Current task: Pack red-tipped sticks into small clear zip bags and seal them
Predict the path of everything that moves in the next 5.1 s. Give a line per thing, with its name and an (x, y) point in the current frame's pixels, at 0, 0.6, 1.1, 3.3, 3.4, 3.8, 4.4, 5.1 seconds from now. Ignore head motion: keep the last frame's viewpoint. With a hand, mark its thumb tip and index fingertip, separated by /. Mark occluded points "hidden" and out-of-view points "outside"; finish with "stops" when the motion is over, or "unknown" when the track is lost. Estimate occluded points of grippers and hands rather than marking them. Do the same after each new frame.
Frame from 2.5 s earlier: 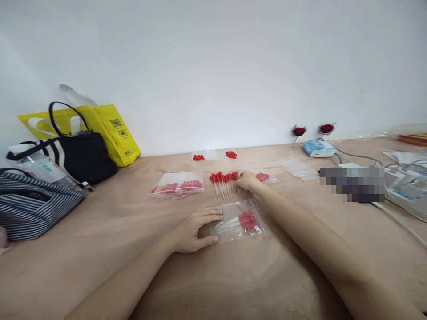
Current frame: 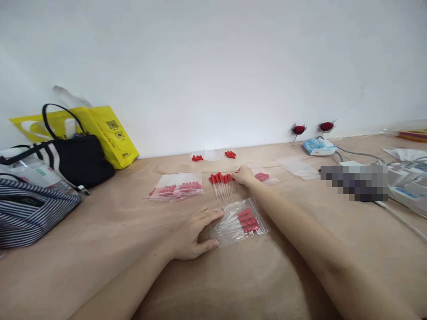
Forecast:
clear zip bag: (239, 221) (240, 223) hidden (261, 178) stops
clear zip bag: (301, 169) (301, 169) (301, 169) (301, 169) (301, 169) (296, 166) (231, 209) (229, 230)
red-tipped stick: (236, 182) (261, 175) (273, 195) hidden hidden hidden hidden hidden
right hand: (232, 177)/(234, 177) (267, 163)/(266, 164) (281, 181)/(281, 186) (273, 173)/(274, 179) (275, 174)/(277, 177) (296, 175)/(299, 178) (253, 228)/(250, 231) (238, 179)/(234, 179)

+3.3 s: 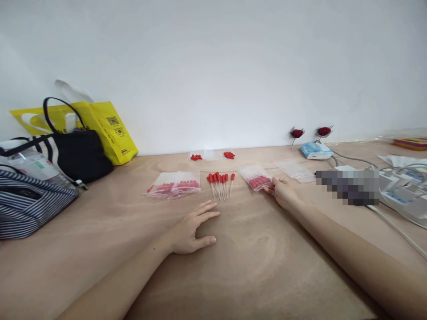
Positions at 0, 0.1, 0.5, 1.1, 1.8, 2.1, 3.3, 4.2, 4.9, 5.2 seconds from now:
clear zip bag: (297, 172) (297, 172) (292, 168) (227, 207) (224, 227) (222, 226) (224, 222) (227, 221) (231, 218) (232, 218)
red-tipped stick: (232, 185) (232, 185) (232, 185) (232, 185) (232, 184) (234, 181) (258, 208) (228, 220) stops
red-tipped stick: hidden hidden hidden hidden hidden (228, 186) (228, 186) (228, 186) (228, 186) (241, 186)
left hand: (215, 241)/(221, 215) (215, 241)/(221, 215) (215, 242)/(221, 215) (205, 216)/(194, 184) (217, 245)/(222, 231) (216, 240)/(224, 225) (219, 236)/(223, 211) (219, 230)/(225, 212) (212, 228)/(219, 218) (212, 228)/(211, 226)
right hand: (270, 174)/(271, 181) (271, 175)/(274, 179) (293, 177)/(295, 180) (247, 226)/(245, 230) (236, 179)/(232, 179) (236, 179)/(234, 182) (265, 209)/(260, 210) (242, 223)/(245, 212) (239, 187)/(238, 185) unknown

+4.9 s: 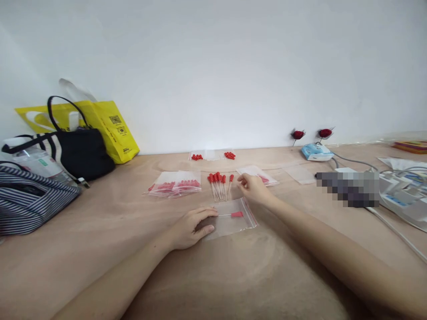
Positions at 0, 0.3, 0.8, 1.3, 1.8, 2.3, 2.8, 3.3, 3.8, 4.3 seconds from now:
red-tipped stick: (230, 186) (242, 187) (267, 188) (257, 199) (243, 205) (229, 215) stops
red-tipped stick: hidden hidden (224, 187) (224, 187) (224, 187) (224, 187) (233, 188) (240, 189) (264, 196) (243, 209)
left hand: (213, 227)/(219, 217) (212, 227)/(211, 225) (212, 230)/(218, 215) (213, 230)/(217, 211) (214, 230)/(218, 211) (213, 231)/(218, 212) (212, 232)/(218, 213) (212, 231)/(218, 213) (213, 231)/(218, 212) (216, 232)/(222, 212)

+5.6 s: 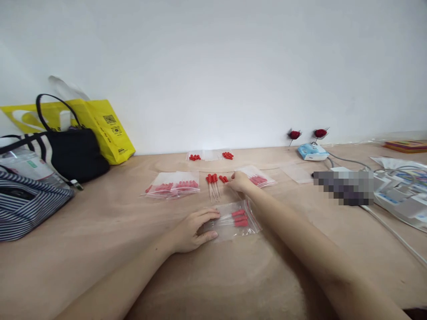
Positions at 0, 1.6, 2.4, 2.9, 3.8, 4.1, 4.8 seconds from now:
red-tipped stick: (232, 187) (237, 212) (229, 212) (229, 212) (229, 212) hidden hidden
red-tipped stick: (226, 185) (226, 185) (226, 185) (238, 192) (263, 207) (262, 206) (247, 219)
left hand: (216, 234)/(223, 217) (215, 233)/(221, 205) (216, 233)/(222, 214) stops
right hand: (225, 186)/(227, 180) (247, 214)/(243, 209) (242, 192)/(243, 193) unknown

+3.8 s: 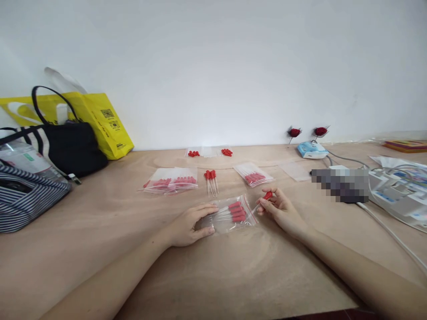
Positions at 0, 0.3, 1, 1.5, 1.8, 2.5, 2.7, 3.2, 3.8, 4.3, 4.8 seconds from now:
clear zip bag: (231, 214) (231, 214) (229, 215) (229, 215) (229, 215) (234, 220) (233, 223) (265, 176) (270, 173) stops
clear zip bag: (296, 171) (296, 171) (296, 171) (296, 171) (296, 171) (296, 171) (296, 171) (296, 171) (296, 171) (293, 169) (222, 199)
red-tipped stick: (260, 204) (259, 202) (244, 215) (238, 220) (234, 222) hidden hidden hidden hidden hidden hidden
left hand: (213, 230)/(220, 210) (213, 230)/(219, 209) (214, 231)/(220, 209) (213, 231)/(220, 208) (212, 230)/(219, 208) (212, 235)/(221, 216) (211, 233)/(220, 215) (211, 232)/(219, 210) (210, 232)/(218, 211) (210, 232)/(218, 215) (195, 200)/(198, 188)
right hand: (262, 199)/(265, 192) (263, 196)/(266, 193) (252, 214)/(248, 212) (252, 219)/(250, 221) (252, 231)/(248, 231) (242, 206)/(249, 201) (245, 216)/(243, 205) (278, 175)/(280, 171) (283, 178)/(286, 178) (294, 173)/(295, 174) (236, 224)/(234, 228)

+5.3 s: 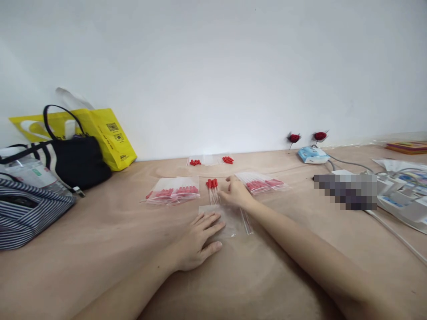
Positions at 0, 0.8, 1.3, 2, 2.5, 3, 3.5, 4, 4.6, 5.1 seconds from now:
clear zip bag: (225, 221) (225, 225) (223, 230) (233, 229) (233, 229) (235, 229) (238, 230) (239, 230) (238, 229) (235, 228)
red-tipped stick: (217, 189) (242, 187) (250, 193) (266, 205) (262, 205) (247, 222) (238, 227) stops
bunch of red-tipped sticks: (212, 190) (238, 187) stops
right hand: (220, 193)/(226, 183) (240, 189)/(239, 187) unknown

